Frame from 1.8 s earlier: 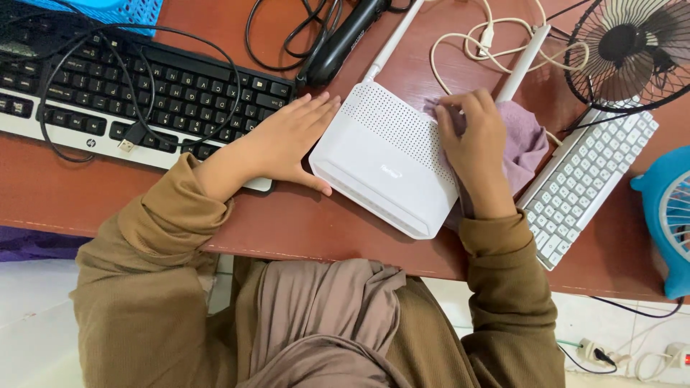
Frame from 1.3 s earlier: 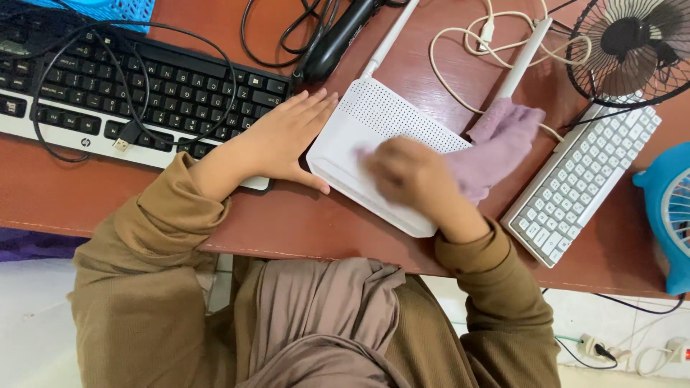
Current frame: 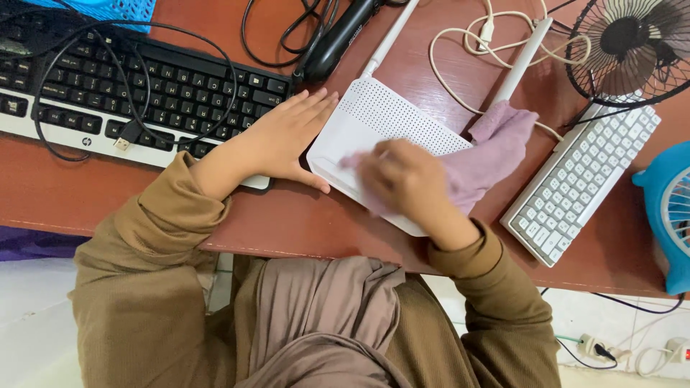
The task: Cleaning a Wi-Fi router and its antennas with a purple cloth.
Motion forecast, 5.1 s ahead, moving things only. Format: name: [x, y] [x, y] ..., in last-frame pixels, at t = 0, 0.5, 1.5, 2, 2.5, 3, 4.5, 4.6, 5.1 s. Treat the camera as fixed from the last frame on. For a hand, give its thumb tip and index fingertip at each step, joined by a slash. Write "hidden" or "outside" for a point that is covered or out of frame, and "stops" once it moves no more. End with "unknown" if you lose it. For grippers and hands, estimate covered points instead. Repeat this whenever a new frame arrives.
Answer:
purple cloth: [482, 160] [462, 156] [498, 174] [532, 274] [480, 183] [441, 184] [440, 203] [429, 205] [453, 199]
left hand: [325, 192]/[332, 98] [321, 189]/[331, 100] [318, 313]/[349, 286] [320, 328]/[342, 319] [351, 220]/[370, 207] [352, 205]/[367, 140] [340, 195]/[368, 141] [335, 195]/[359, 146] [340, 198]/[365, 144]
right hand: [366, 169]/[370, 164] [347, 186]/[354, 182] [481, 226]/[485, 213] [645, 311]/[647, 306] [422, 163]/[426, 137] [375, 252]/[383, 176] [357, 206]/[384, 161] [347, 210]/[367, 167] [434, 178]/[457, 149]

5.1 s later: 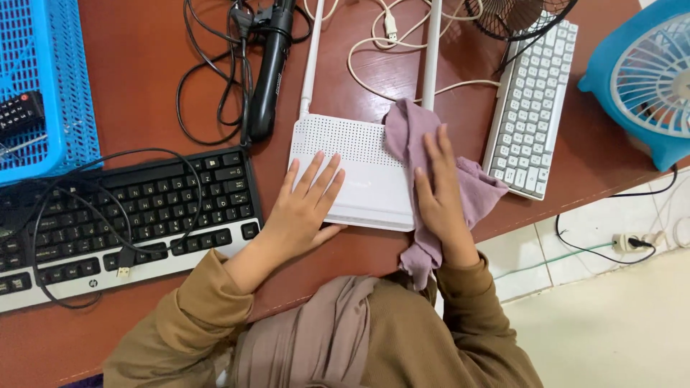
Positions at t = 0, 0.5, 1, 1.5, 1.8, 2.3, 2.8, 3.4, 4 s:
purple cloth: [442, 183] [444, 183] [430, 182] [435, 206] [434, 200] [432, 195] [428, 196] [434, 184] [447, 175]
left hand: [344, 227]/[342, 173] [340, 228]/[337, 174] [343, 229]/[338, 174] [340, 231]/[338, 175] [342, 229]/[357, 186] [344, 224]/[357, 203] [345, 227]/[342, 178] [347, 226]/[347, 178] [343, 229]/[352, 180]
right hand: [416, 172]/[424, 138] [426, 162]/[424, 133] [423, 183]/[411, 160] [375, 236]/[373, 213] [386, 220]/[392, 210] [395, 194]/[414, 175] [414, 196]/[430, 181] [372, 205]/[372, 179] [409, 190]/[403, 158]

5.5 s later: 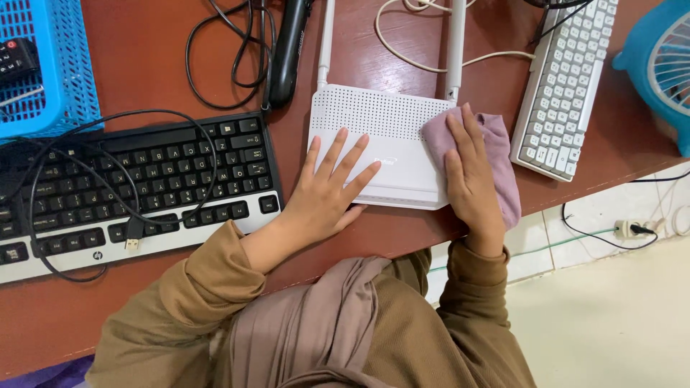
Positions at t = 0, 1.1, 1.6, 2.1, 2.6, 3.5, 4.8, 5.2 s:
purple cloth: [480, 156] [468, 152] [480, 156] [467, 157] [455, 186] [446, 184] [468, 190] [478, 196]
right hand: [447, 153]/[449, 117] [419, 141]/[429, 105] [439, 139]/[447, 107] [425, 162]/[424, 134] [421, 195]/[430, 164] [452, 166]/[453, 138] [476, 166]/[463, 142] [472, 176]/[462, 151]

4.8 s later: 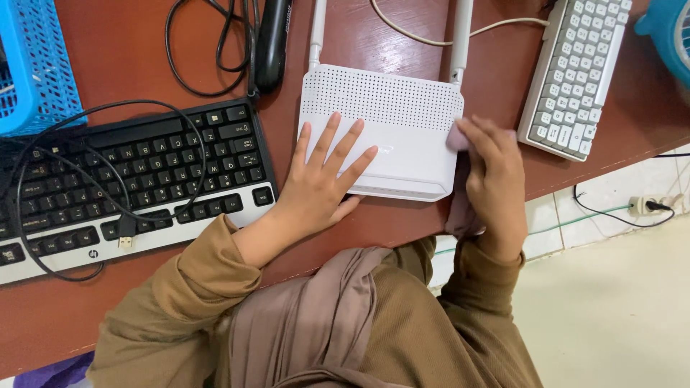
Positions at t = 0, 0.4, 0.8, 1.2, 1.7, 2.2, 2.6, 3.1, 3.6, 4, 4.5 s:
purple cloth: [467, 172] [478, 179] [472, 158] [484, 169] [486, 175] [474, 165] [475, 174] [464, 169] [458, 159] [450, 195] [458, 172]
right hand: [476, 147]/[462, 122] [472, 158]/[461, 131] [469, 126]/[461, 97] [467, 168]/[451, 136] [472, 171]/[459, 141] [472, 141]/[459, 104] [474, 171]/[456, 139] [444, 155]/[445, 126] [431, 124]/[432, 103] [432, 179]/[431, 165] [445, 132]/[462, 127]

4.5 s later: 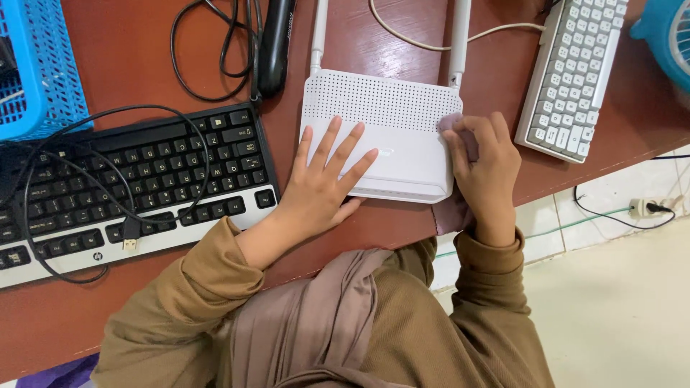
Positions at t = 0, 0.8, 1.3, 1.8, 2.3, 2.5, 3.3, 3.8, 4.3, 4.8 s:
purple cloth: [458, 172] [455, 191] [459, 197] [446, 192] [444, 192] [442, 193] [449, 179] [449, 198] [470, 179] [472, 205]
left hand: [360, 204]/[376, 150] [359, 205]/[377, 150] [359, 204]/[377, 150] [360, 204]/[375, 150] [359, 203]/[367, 143] stops
right hand: [446, 132]/[462, 127] [445, 149]/[447, 137] [446, 174]/[445, 160] [419, 187]/[426, 175] [391, 175]/[391, 161] [421, 169]/[427, 156] [417, 150]/[418, 134] [415, 201]/[408, 186] [460, 114]/[462, 104] [470, 206]/[450, 197]

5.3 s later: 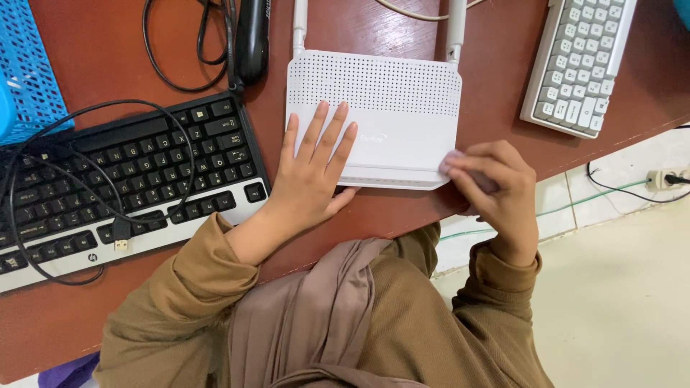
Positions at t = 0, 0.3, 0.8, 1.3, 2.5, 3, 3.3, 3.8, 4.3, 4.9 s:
purple cloth: [480, 180] [473, 172] [468, 174] [469, 153] [466, 151] [463, 178] [475, 155] [474, 161] [455, 189] [452, 191]
right hand: [453, 168]/[455, 153] [445, 157]/[450, 144] [441, 159]/[444, 148] [442, 134]/[446, 125] [437, 131]/[440, 124] [436, 164]/[440, 157] [464, 110]/[470, 104] [453, 133]/[454, 127] [468, 145]/[457, 130] [446, 173]/[440, 161]

